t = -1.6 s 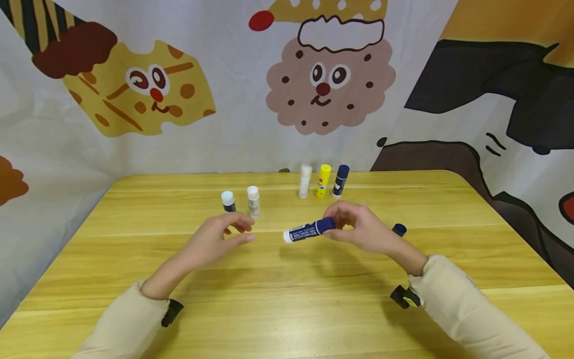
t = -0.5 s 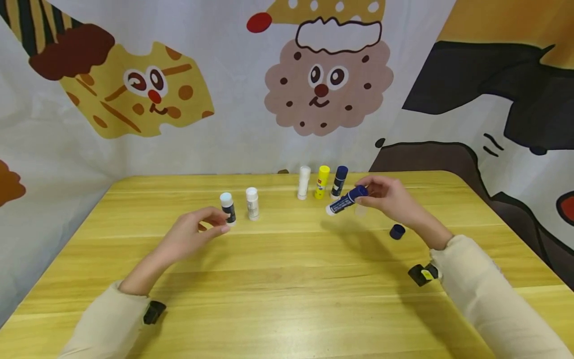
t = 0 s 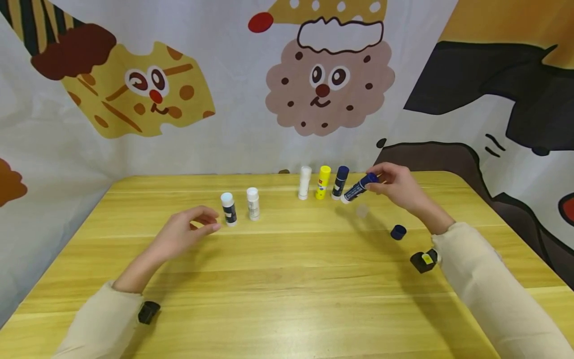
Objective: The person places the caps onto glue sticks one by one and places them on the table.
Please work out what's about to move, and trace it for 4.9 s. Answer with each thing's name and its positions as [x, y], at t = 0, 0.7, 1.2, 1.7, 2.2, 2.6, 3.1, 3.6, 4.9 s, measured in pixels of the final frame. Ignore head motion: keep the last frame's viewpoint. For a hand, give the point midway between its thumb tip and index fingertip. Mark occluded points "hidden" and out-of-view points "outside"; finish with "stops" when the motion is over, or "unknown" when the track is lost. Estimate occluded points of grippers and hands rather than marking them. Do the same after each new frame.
left hand: [219, 222] [213, 221] [211, 219] [210, 218] [211, 215] [214, 212] [216, 209] [221, 206] [226, 206]
right hand: [369, 181] [371, 174] [370, 173] [366, 172] [365, 171] [364, 170] [366, 170] [370, 173] [394, 216]

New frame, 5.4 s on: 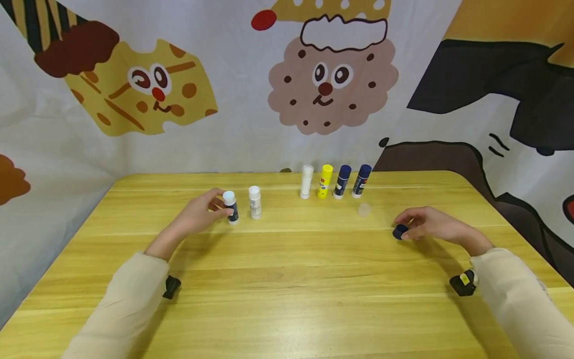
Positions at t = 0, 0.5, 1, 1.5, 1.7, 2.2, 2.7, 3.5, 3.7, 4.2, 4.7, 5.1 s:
navy glue stick with red logo: [231, 207] [231, 207] [230, 209] [229, 210] [229, 210] [228, 211] [226, 213] [231, 219] [233, 221] [240, 228] [254, 231] [264, 239]
navy glue stick cap: [400, 231] [400, 231] [400, 231] [400, 232] [400, 232] [400, 231] [400, 232] [386, 231] [382, 230] [367, 228] [350, 232] [338, 239]
left hand: [231, 204] [232, 205] [232, 206] [230, 207] [230, 207] [230, 208] [229, 210] [237, 215] [240, 217] [249, 225] [264, 236] [274, 245]
right hand: [401, 230] [403, 232] [403, 233] [403, 233] [403, 233] [404, 233] [403, 234] [387, 234] [383, 233] [366, 232] [349, 236] [338, 245]

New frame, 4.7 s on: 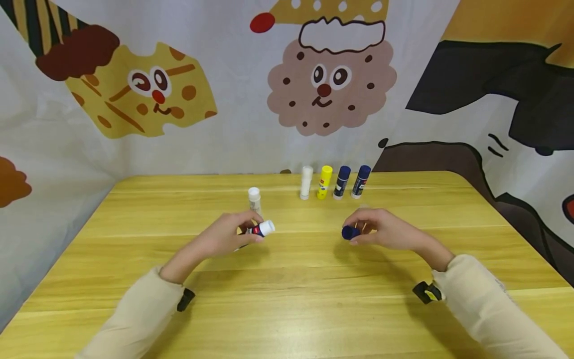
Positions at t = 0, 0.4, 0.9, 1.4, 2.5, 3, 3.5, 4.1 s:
navy glue stick with red logo: [254, 232] [264, 240] [278, 252] [285, 259] stops
navy glue stick cap: [350, 232] [337, 240] [324, 250] [316, 258] stops
left hand: [264, 237] [274, 246] [289, 258] [296, 265] stops
right hand: [349, 236] [337, 245] [323, 255] [315, 264] [310, 264] stops

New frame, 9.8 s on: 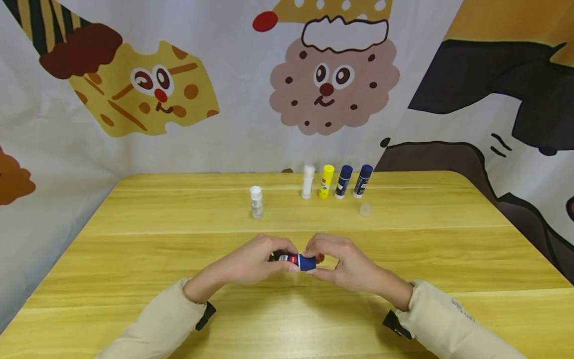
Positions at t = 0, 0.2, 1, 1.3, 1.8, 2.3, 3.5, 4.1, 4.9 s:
navy glue stick with red logo: [287, 258] [287, 258] [288, 255] [291, 253] [298, 255] [309, 251] [344, 239] [362, 230] [384, 216]
navy glue stick cap: [308, 263] [309, 261] [310, 256] [313, 253] [321, 248] [329, 243] [356, 227] [372, 216] [394, 202]
left hand: [301, 266] [302, 266] [300, 259] [298, 255] [287, 244] [274, 238] [251, 232] [244, 227] [239, 223]
right hand: [307, 269] [308, 268] [310, 260] [312, 258] [320, 254] [327, 248] [353, 230] [368, 217] [391, 203]

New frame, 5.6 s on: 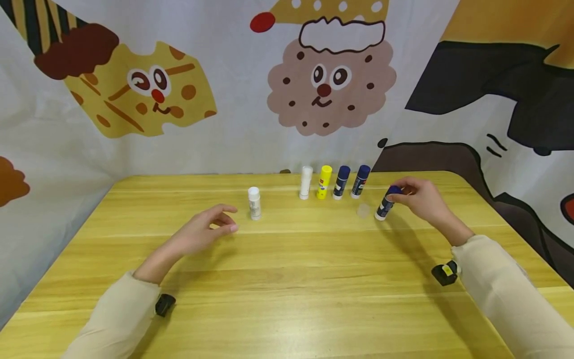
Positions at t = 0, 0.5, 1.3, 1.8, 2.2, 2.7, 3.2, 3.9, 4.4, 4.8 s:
navy glue stick with red logo: [386, 205] [383, 199] [380, 193] [378, 189] stops
navy glue stick cap: [394, 192] [390, 186] [387, 179] [384, 175] stops
left hand: [238, 219] [240, 218] [240, 214] [243, 211] [245, 208] [245, 204] [249, 201] [257, 200] stops
right hand: [392, 192] [388, 186] [385, 178] [385, 175] [383, 173] [383, 172] [382, 172] [383, 173] [388, 177] [387, 191]

